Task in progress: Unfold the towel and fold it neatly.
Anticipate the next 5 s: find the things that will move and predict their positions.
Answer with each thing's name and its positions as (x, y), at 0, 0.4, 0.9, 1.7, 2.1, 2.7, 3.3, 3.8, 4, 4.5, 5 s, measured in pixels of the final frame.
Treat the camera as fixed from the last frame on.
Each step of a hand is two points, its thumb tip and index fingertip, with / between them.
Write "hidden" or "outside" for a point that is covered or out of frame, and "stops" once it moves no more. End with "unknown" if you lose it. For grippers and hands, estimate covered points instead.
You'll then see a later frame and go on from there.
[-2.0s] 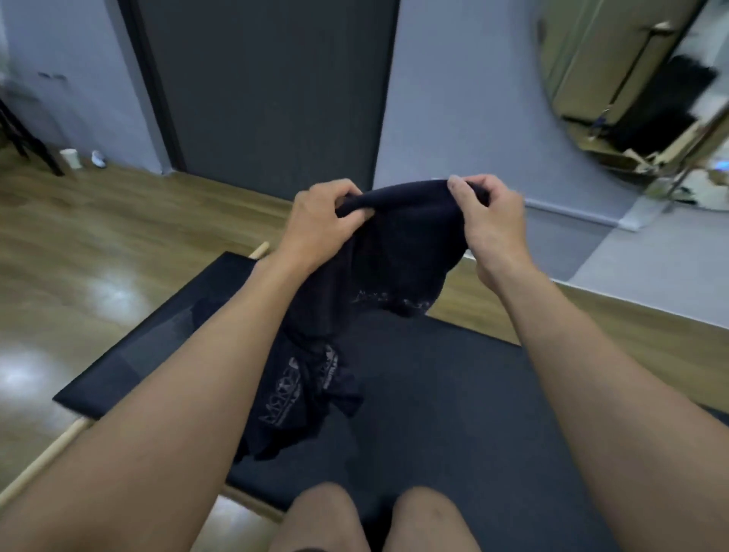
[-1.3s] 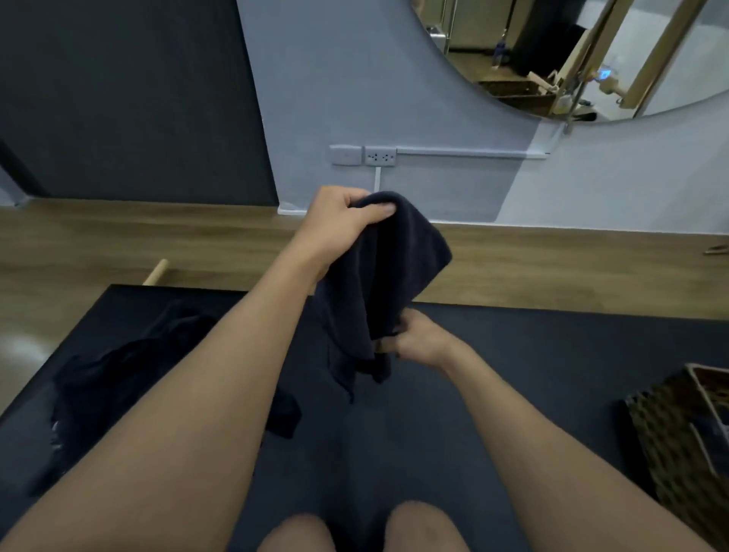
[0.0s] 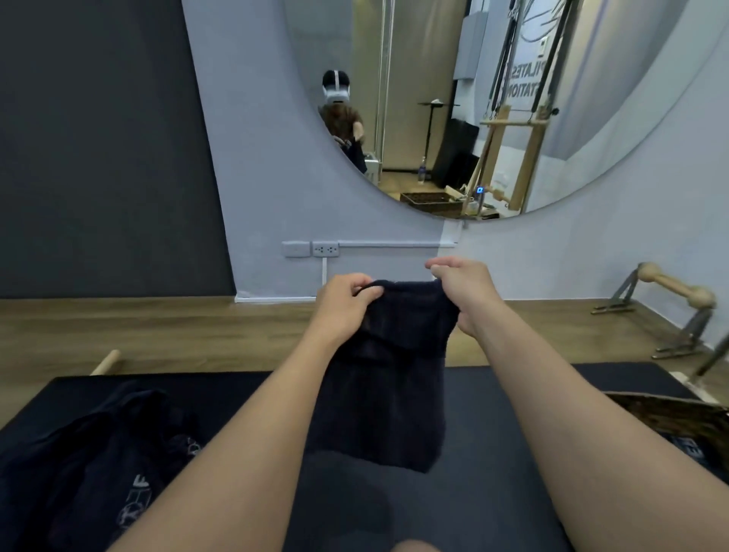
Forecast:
navy towel with white logo: (387, 370) (381, 338) (398, 334) (356, 304) (346, 227) (339, 432) (345, 462) (340, 474) (340, 470) (329, 349) (341, 418)
left hand: (378, 290)/(379, 297) (350, 277)/(363, 248) (280, 276)/(294, 277) (275, 226)/(282, 222) (269, 153)/(282, 146) (241, 334)/(249, 330) (271, 399)/(277, 393) (287, 412)/(276, 407) (286, 412)/(281, 410) (286, 324)/(283, 318) (272, 448)/(279, 438)
right hand: (434, 268)/(422, 261) (438, 246)/(439, 205) (480, 245)/(470, 245) (403, 218)/(397, 207) (437, 159)/(425, 150) (457, 357)/(448, 338) (406, 381)/(413, 395) (375, 399)/(387, 394) (374, 402)/(380, 402) (377, 321)/(376, 316) (420, 444)/(408, 431)

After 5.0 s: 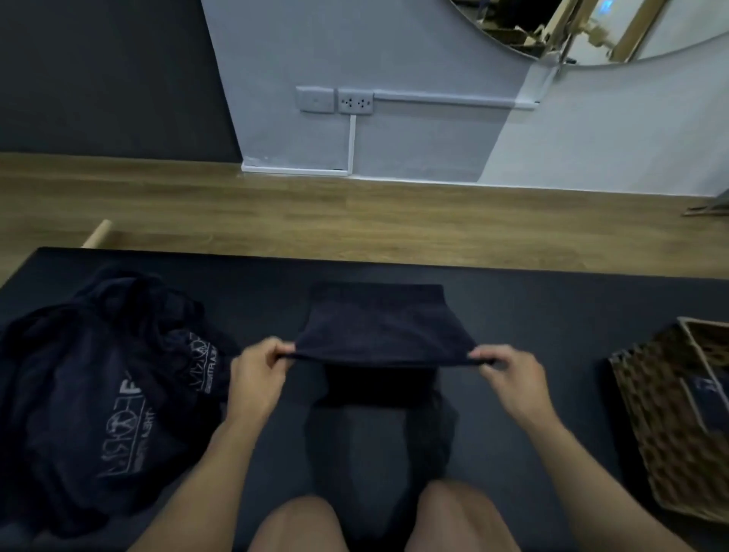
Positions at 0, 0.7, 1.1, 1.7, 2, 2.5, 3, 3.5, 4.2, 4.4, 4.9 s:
navy towel with white logo: (379, 336) (381, 347) (378, 344) (383, 358) (375, 358) (378, 351) (377, 349) (377, 350) (376, 337) (376, 338) (376, 331)
left hand: (289, 363)/(298, 354) (312, 309)/(308, 307) (324, 302)/(319, 307) (362, 392)/(347, 396) (343, 402)/(328, 384) (338, 412)/(343, 391) (339, 386)/(332, 393) (338, 426)/(344, 396) (343, 366)/(344, 363) (342, 389)/(346, 370) (341, 354)/(346, 340)
right hand: (481, 374)/(468, 359) (445, 313)/(449, 304) (430, 321)/(436, 323) (405, 414)/(407, 415) (410, 411)/(408, 396) (422, 429)/(414, 399) (412, 393)/(432, 406) (408, 421)/(410, 405) (416, 370)/(409, 369) (407, 393)/(407, 376) (404, 343)/(405, 339)

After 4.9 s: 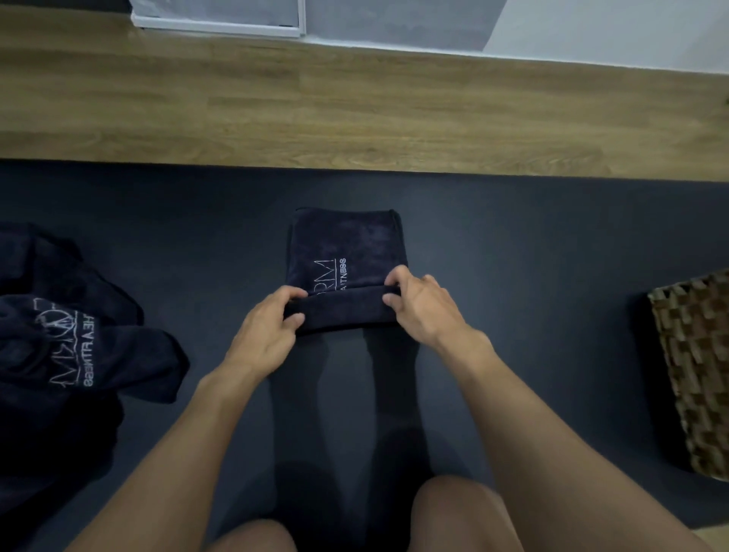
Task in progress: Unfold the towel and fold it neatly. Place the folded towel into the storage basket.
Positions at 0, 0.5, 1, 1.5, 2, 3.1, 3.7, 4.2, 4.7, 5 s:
navy towel with white logo: (346, 273) (347, 268) (346, 258) (341, 287) (339, 285) (462, 403) outside outside outside outside
left hand: (297, 310)/(303, 289) (293, 336)/(290, 299) (310, 297)/(305, 268) (306, 316)/(310, 286) (305, 302)/(311, 276) (388, 263)/(366, 275) outside outside outside outside
right hand: (388, 290)/(390, 282) (385, 304)/(387, 292) (382, 271)/(379, 260) (374, 308)/(376, 291) (369, 313)/(378, 281) (482, 290)/(485, 303) outside outside outside outside

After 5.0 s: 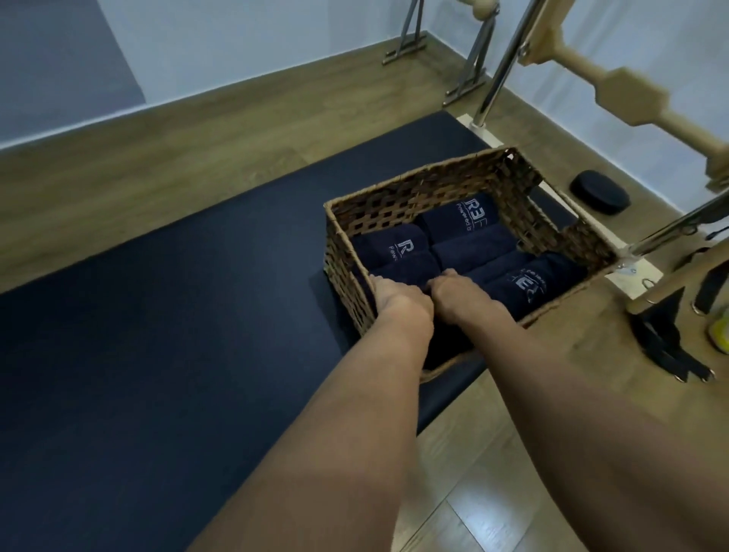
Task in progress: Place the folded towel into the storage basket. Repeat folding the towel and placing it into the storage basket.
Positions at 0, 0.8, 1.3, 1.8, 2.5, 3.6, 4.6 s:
navy towel with white logo: (436, 316) hidden hidden hidden hidden (445, 303) (445, 303)
navy towel with white logo: outside outside outside outside hidden outside (97, 444)
left hand: (412, 324)/(414, 301) outside outside outside unknown
right hand: (430, 299)/(429, 293) outside outside outside unknown

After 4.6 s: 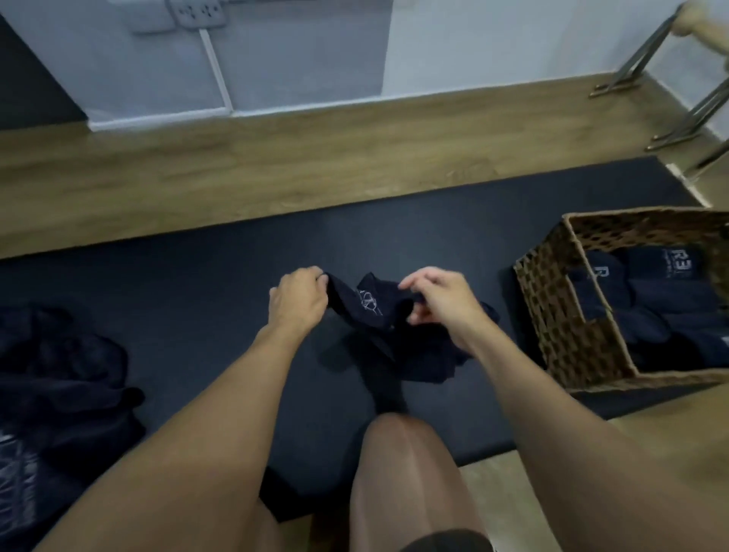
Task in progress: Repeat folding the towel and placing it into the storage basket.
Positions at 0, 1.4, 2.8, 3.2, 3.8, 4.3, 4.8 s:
navy towel with white logo: (399, 324) hidden (268, 321) (288, 323) (245, 273) (197, 238) (289, 343)

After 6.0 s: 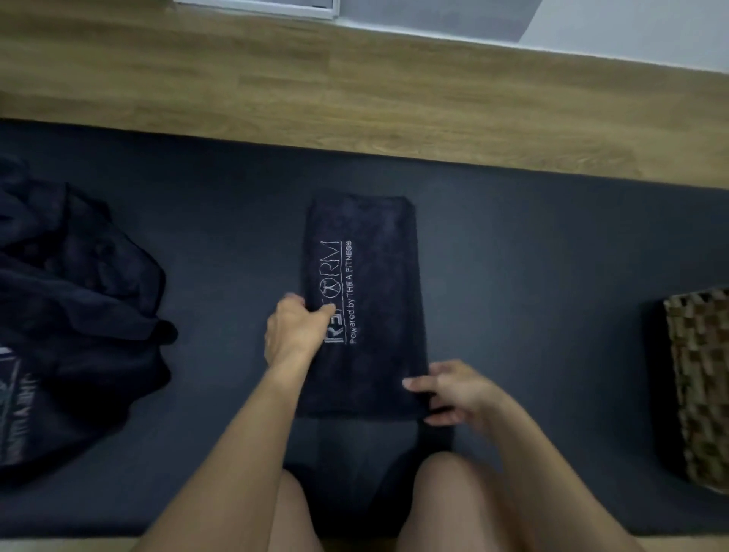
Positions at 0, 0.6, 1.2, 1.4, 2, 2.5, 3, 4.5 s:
navy towel with white logo: (364, 307) (367, 317) (365, 305) (365, 304) (367, 306) (364, 288) (365, 286) (367, 260)
left hand: (332, 305)/(311, 308) (308, 376)/(320, 363) (316, 376)/(312, 372) (319, 371)/(312, 365) (303, 416)/(319, 378) (308, 338)/(309, 327) (312, 362)/(320, 333) (332, 314)/(326, 282)
right hand: (404, 385)/(409, 380) (424, 382)/(408, 381) (402, 372)/(432, 399) (406, 368)/(433, 397) (396, 398)/(394, 374) (401, 339)/(399, 326) (403, 361)/(399, 331) (408, 275)/(407, 276)

